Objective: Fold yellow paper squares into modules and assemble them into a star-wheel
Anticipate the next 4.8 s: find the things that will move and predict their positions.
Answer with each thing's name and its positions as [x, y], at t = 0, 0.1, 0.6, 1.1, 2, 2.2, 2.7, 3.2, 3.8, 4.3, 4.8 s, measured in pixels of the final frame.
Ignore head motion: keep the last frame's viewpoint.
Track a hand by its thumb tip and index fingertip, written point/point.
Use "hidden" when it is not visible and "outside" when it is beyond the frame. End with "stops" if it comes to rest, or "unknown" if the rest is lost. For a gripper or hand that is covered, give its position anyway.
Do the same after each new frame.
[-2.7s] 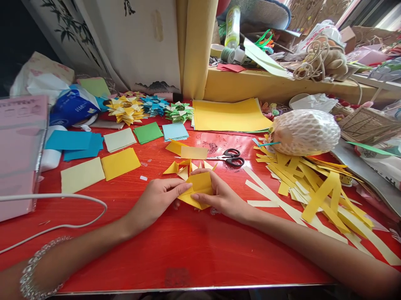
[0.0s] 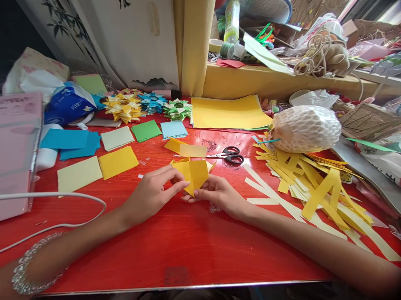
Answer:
yellow origami paper square: [191, 176] [191, 176] [191, 177] [191, 175] [192, 182] [192, 188] [197, 182] [196, 184] [193, 190] [196, 193] [200, 184]
left hand: [187, 182]/[182, 187] [187, 183]/[181, 187] [186, 185]/[178, 188] [186, 185]/[178, 188] [182, 177]/[185, 169] [183, 179]/[180, 169] [189, 184]/[191, 183] [188, 184]/[188, 171] [189, 180]/[187, 188] [191, 185]/[185, 193] [191, 184]/[189, 189]
right hand: [192, 192]/[186, 186] [192, 192]/[186, 186] [194, 192]/[184, 185] [192, 194]/[188, 192] [193, 187]/[189, 189] [191, 198]/[189, 199] [193, 188]/[189, 194] [191, 192]/[188, 195] [192, 194]/[187, 193] [191, 193]/[189, 194] [195, 184]/[191, 185]

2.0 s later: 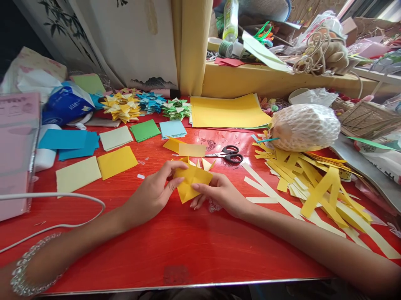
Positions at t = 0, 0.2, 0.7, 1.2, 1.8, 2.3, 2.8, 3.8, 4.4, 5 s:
yellow origami paper square: [191, 182] [191, 187] [196, 181] [195, 183] [192, 189] [195, 192] [199, 183] [194, 192] [193, 190] [190, 192]
left hand: [181, 176]/[184, 168] [182, 178]/[179, 168] [188, 183]/[190, 182] [187, 183]/[187, 170] [188, 179]/[186, 187] [190, 184]/[184, 192] [190, 184]/[188, 188] [188, 181]/[191, 186] [184, 178]/[185, 186] [184, 175]/[181, 187]
right hand: [192, 187]/[188, 188] [190, 198]/[188, 198] [192, 187]/[189, 193] [190, 192]/[187, 195] [191, 193]/[186, 192] [190, 192]/[188, 193] [194, 183]/[190, 184] [196, 184]/[190, 187] [202, 180]/[189, 173] [201, 185]/[188, 178]

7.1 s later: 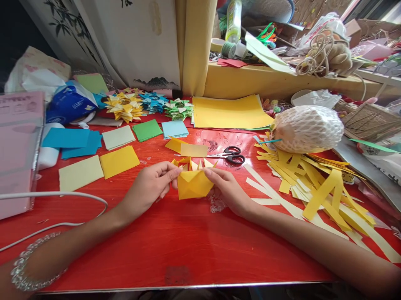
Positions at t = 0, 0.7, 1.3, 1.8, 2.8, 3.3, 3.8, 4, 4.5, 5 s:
yellow origami paper square: [194, 183] [196, 168] [194, 178] [193, 185] [197, 177] [196, 185] [194, 186] [194, 186] [195, 187] [194, 192]
left hand: [181, 169]/[178, 181] [186, 175]/[183, 180] [194, 184]/[189, 188] [192, 182]/[185, 186] [193, 183]/[187, 196] [191, 180]/[185, 189] [188, 176]/[190, 174] [188, 177]/[192, 170] [186, 176]/[192, 173] [190, 181]/[189, 179]
right hand: [200, 176]/[192, 179] [202, 174]/[199, 181] [195, 188]/[194, 192] [195, 193]/[198, 196] [196, 184]/[195, 190] [196, 192]/[197, 196] [199, 179]/[195, 185] [201, 175]/[194, 180] [205, 175]/[197, 175] [202, 179]/[199, 179]

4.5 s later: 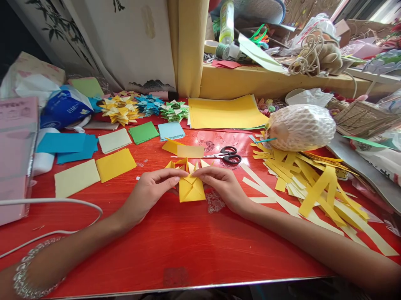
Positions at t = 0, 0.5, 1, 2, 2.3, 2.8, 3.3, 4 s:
yellow origami paper square: [191, 187] [190, 193] [191, 182] [194, 179] [195, 177] [194, 179] [192, 177] [189, 194]
left hand: [182, 177]/[188, 174] [186, 182]/[186, 180] [185, 180]/[184, 181] [180, 182]/[191, 183] [180, 184]/[194, 184] [182, 188]/[197, 183] [182, 195]/[192, 183] [185, 185]/[183, 185]
right hand: [201, 176]/[193, 176] [198, 179]/[196, 180] [197, 177]/[189, 175] [202, 171]/[195, 169] [204, 167]/[191, 163] [199, 176]/[187, 164] [194, 186]/[182, 170] [193, 185]/[194, 192]

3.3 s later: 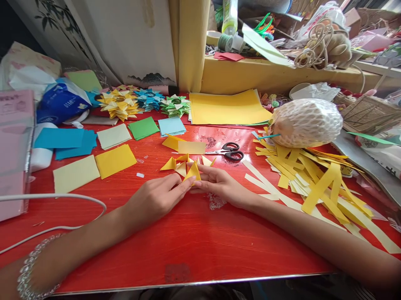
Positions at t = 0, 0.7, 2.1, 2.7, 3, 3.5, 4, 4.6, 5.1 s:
yellow origami paper square: [194, 173] [190, 191] [190, 184] [185, 188] [187, 186] [193, 179] [190, 175] stops
left hand: [183, 191]/[194, 180] [186, 181]/[184, 181] [189, 181]/[188, 184] [186, 179]/[184, 190] [190, 185]/[189, 190] [188, 187]/[200, 174] [185, 182]/[196, 167] [186, 185]/[197, 173] [187, 186]/[198, 175]
right hand: [196, 183]/[183, 166] [195, 182]/[195, 188] [193, 185]/[195, 193] [190, 193]/[195, 199] [191, 191]/[194, 194] [197, 177]/[194, 171] [198, 178]/[189, 160] stops

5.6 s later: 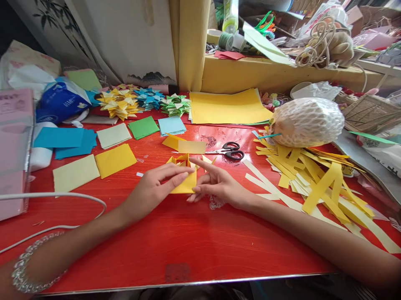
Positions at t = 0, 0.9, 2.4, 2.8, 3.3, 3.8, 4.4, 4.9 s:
yellow origami paper square: [187, 182] [191, 191] [195, 192] [193, 186] [189, 181] [189, 179] [191, 173] [191, 177]
left hand: [187, 178]/[195, 173] [186, 182]/[184, 179] [187, 183]/[181, 198] [189, 181]/[184, 195] [191, 183]/[185, 193] [187, 174]/[190, 180] [186, 176]/[185, 171] [184, 176]/[188, 175]
right hand: [196, 190]/[188, 158] [199, 183]/[187, 157] [199, 184]/[181, 168] [193, 187]/[188, 177] [190, 191]/[200, 196] [196, 178]/[200, 191] [199, 173]/[200, 168] [200, 173]/[198, 173]

